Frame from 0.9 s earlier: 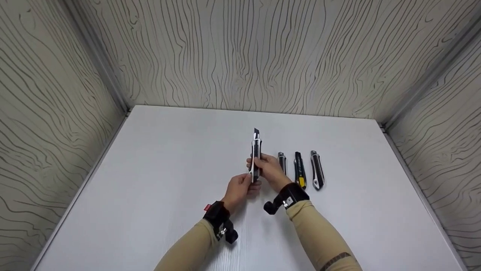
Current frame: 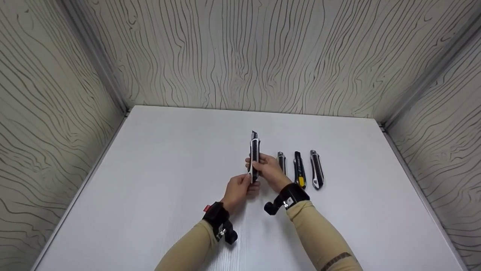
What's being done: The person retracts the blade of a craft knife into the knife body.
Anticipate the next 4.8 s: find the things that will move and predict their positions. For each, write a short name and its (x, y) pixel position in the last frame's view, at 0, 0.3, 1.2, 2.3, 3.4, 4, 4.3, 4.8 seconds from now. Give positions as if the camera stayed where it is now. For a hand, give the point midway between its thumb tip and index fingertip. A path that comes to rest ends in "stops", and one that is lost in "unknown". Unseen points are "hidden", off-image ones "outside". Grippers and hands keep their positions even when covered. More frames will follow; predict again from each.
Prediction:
silver and black craft knife: (255, 159) (255, 159) (253, 159) (253, 160) (259, 161) (268, 162) (268, 164) (265, 168)
left hand: (259, 183) (259, 184) (258, 184) (258, 184) (264, 186) (273, 187) (272, 189) (255, 184)
right hand: (257, 166) (257, 167) (256, 168) (257, 168) (264, 170) (272, 172) stops

